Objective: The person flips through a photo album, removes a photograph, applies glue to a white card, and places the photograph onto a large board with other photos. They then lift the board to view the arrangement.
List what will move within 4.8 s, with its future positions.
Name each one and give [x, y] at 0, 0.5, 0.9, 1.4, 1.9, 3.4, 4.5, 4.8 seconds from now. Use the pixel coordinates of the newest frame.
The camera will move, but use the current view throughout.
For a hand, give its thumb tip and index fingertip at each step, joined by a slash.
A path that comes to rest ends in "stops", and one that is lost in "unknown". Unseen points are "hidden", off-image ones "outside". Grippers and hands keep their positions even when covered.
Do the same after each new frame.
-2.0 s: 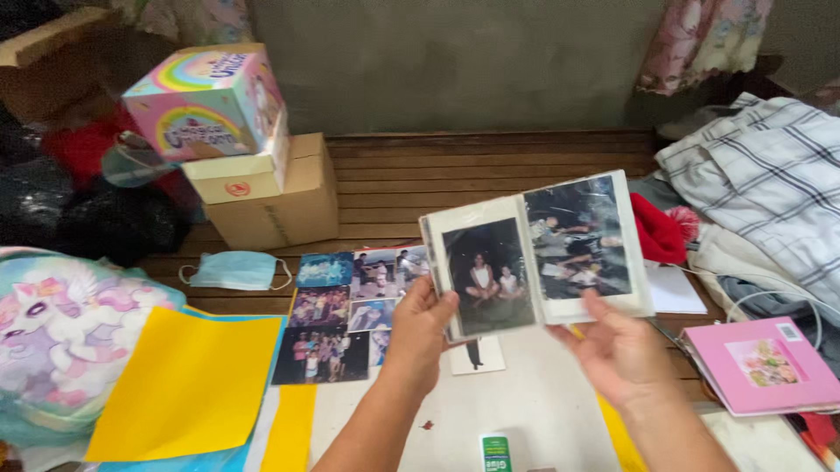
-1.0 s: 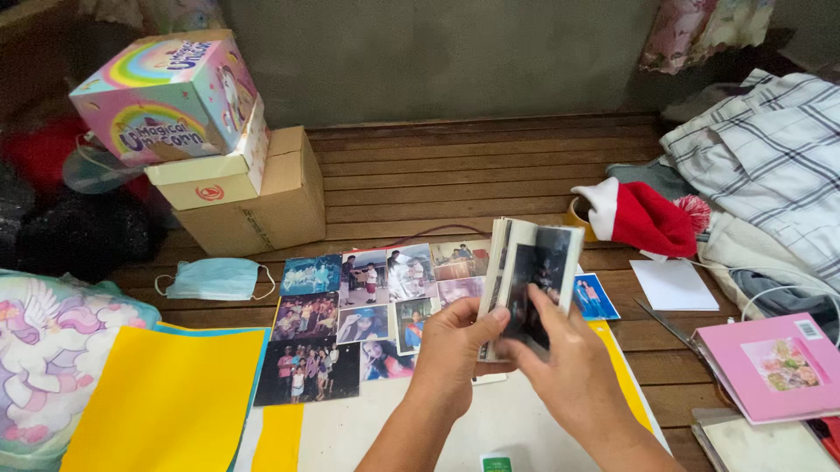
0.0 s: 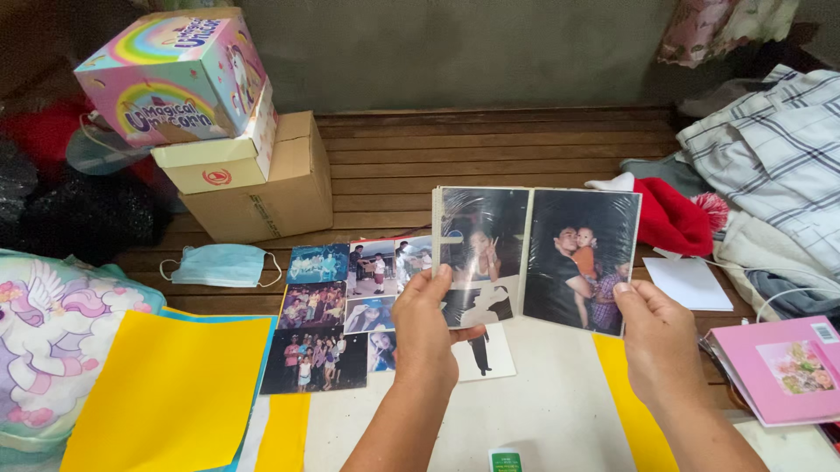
left hand: [444, 269]/[459, 270] [434, 269]/[448, 268] [429, 271]/[445, 271] [433, 274]/[448, 274] [522, 304]/[519, 304] [436, 272]/[445, 265] [424, 277]/[436, 265] [424, 278]/[436, 265]
right hand: [620, 288]/[595, 292] [608, 288]/[591, 296] [611, 288]/[603, 295] [605, 295]/[628, 253] [539, 323]/[545, 305] [622, 295]/[614, 293] stops

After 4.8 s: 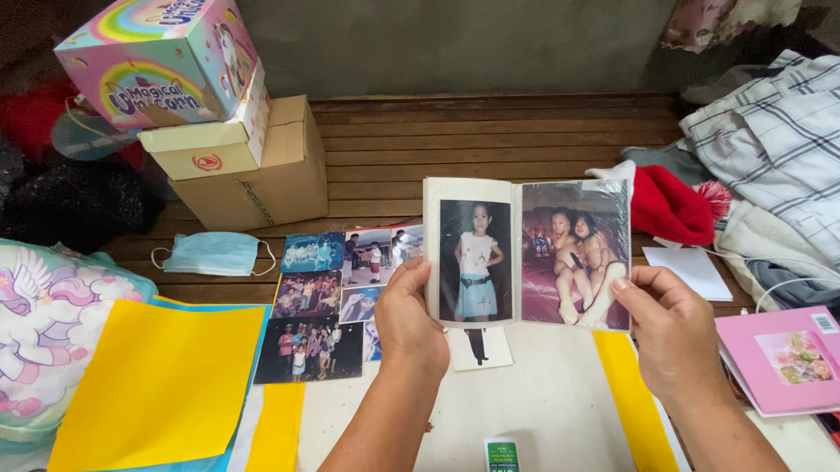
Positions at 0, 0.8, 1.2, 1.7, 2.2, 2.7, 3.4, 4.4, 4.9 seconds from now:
small white photo album: [522, 252] [542, 271] [541, 272] [540, 273] [544, 259] [541, 261] [542, 268] [555, 284] [540, 277]
left hand: [421, 267]/[432, 253] [489, 285]/[487, 284] [521, 301]/[519, 299] [522, 301]/[520, 300] [446, 272]/[451, 262] [449, 266]/[461, 259] [470, 272]/[477, 268] [521, 307]/[513, 304] [452, 266]/[452, 263]
right hand: [619, 284]/[614, 282] [588, 299]/[573, 282] [541, 319]/[549, 290] [554, 314]/[551, 292] [640, 288]/[627, 278] [638, 293]/[626, 276] [603, 305]/[594, 256] [553, 330]/[541, 314] [614, 293]/[601, 281]

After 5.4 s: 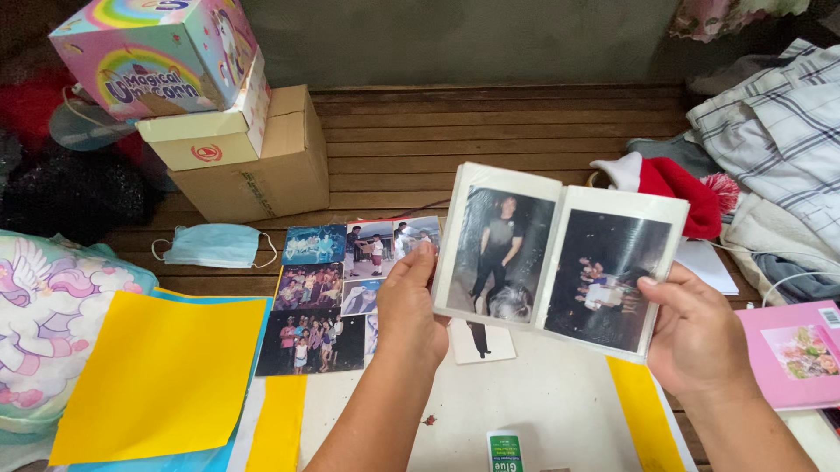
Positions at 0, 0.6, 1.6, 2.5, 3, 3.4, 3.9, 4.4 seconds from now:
small white photo album: [554, 260] [552, 257] [506, 227] [512, 253] [517, 257] [510, 258] [520, 267] [513, 253]
nighttime family group photograph: [605, 279] [602, 278] [529, 260] [515, 307] [521, 309] [519, 310] [520, 319] [520, 302]
left hand: [423, 247]/[433, 250] [419, 237]/[441, 253] [451, 252]/[440, 234] [457, 250]/[464, 240] [480, 260]/[471, 247] [476, 261]/[465, 242] [494, 285]/[475, 243] [495, 287]/[467, 236]
right hand: [649, 285]/[632, 263] [646, 285]/[629, 261] [589, 289]/[565, 272] [586, 314]/[580, 319] [576, 316]/[564, 301] [590, 303]/[576, 298] [578, 317]/[577, 306] [566, 311]/[575, 300]

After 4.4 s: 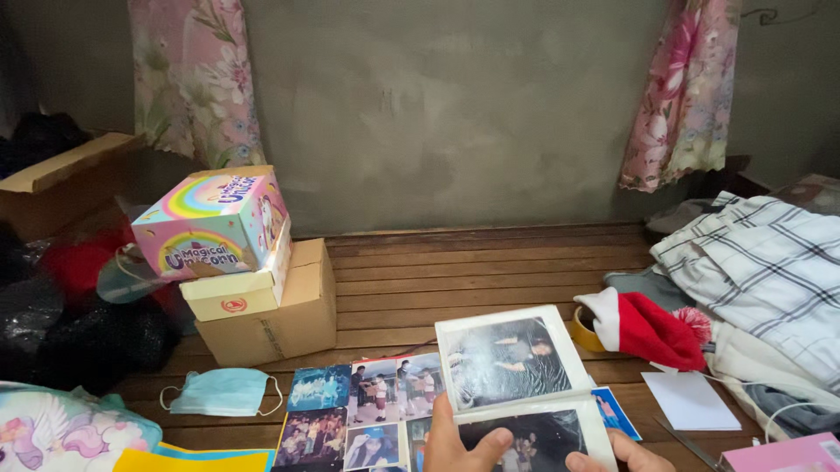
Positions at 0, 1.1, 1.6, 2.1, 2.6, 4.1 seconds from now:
small white photo album: [514, 391] outside outside outside outside outside
nighttime family group photograph: [528, 443] outside outside outside outside outside
left hand: [502, 433]/[471, 378] outside outside outside outside outside
right hand: [574, 450]/[581, 436] outside outside outside outside outside

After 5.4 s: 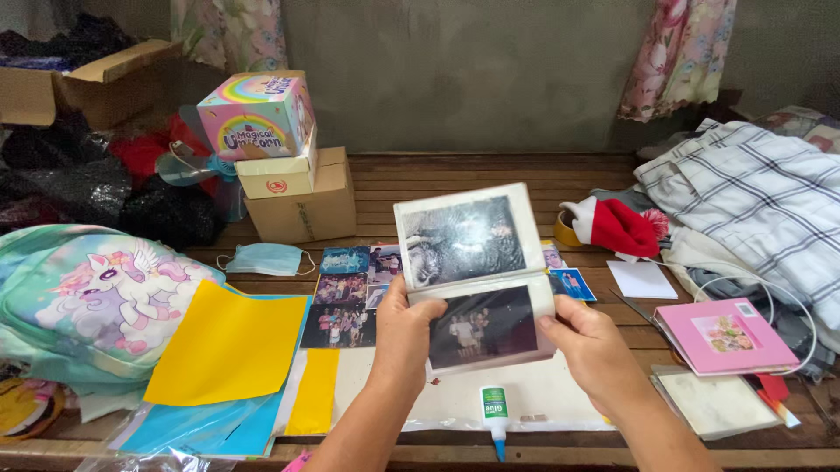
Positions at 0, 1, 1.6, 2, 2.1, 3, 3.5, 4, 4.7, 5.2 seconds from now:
small white photo album: [475, 278] [373, 307] [384, 297] [386, 298] [386, 298] [440, 264] [467, 274] [465, 316] [434, 289] [438, 290]
nighttime family group photograph: [482, 326] [364, 348] [377, 339] [379, 340] [379, 340] [437, 309] [466, 319] [461, 339] [444, 333] [448, 332]
left hand: [441, 306]/[436, 278] [333, 311]/[338, 289] [344, 303]/[347, 281] [346, 304]/[349, 279] [347, 305]/[350, 280] [404, 279]/[405, 254] [431, 292]/[434, 267] [419, 287]/[426, 279] [400, 279]/[407, 282] [402, 280]/[412, 281]
right hand: [541, 319]/[523, 311] [424, 354]/[437, 358] [434, 343]/[451, 349] [435, 344]/[451, 352] [436, 344]/[449, 351] [498, 311]/[489, 312] [536, 313]/[519, 316] [523, 320]/[511, 319] [492, 311]/[499, 306] [498, 314]/[491, 310]

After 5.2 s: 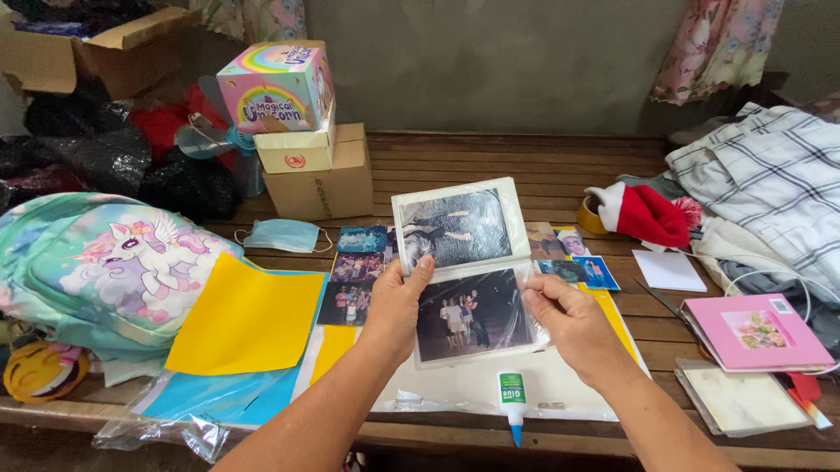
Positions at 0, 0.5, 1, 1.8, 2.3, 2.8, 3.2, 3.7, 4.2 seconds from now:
small white photo album: [467, 270] [471, 272] [482, 278] [460, 263] [525, 283] [640, 355] [607, 352] stops
nighttime family group photograph: [472, 315] [473, 316] [478, 325] [546, 297] [619, 283] [626, 286] [612, 277] [557, 272] [523, 274]
left hand: [427, 259]/[436, 260] [433, 260]/[441, 262] [441, 262]/[448, 263] [420, 250]/[428, 256] [479, 267]/[484, 271] [582, 313]/[588, 315] [537, 290]/[520, 284] [487, 277]/[468, 249] [536, 316]/[464, 235]
right hand: [527, 298]/[518, 293] [536, 293]/[525, 288] [527, 313]/[525, 323] [599, 289]/[593, 295] [679, 279]/[676, 279] [686, 283]/[681, 282] [669, 273]/[664, 272] [610, 263]/[605, 265] [566, 264]/[561, 264]

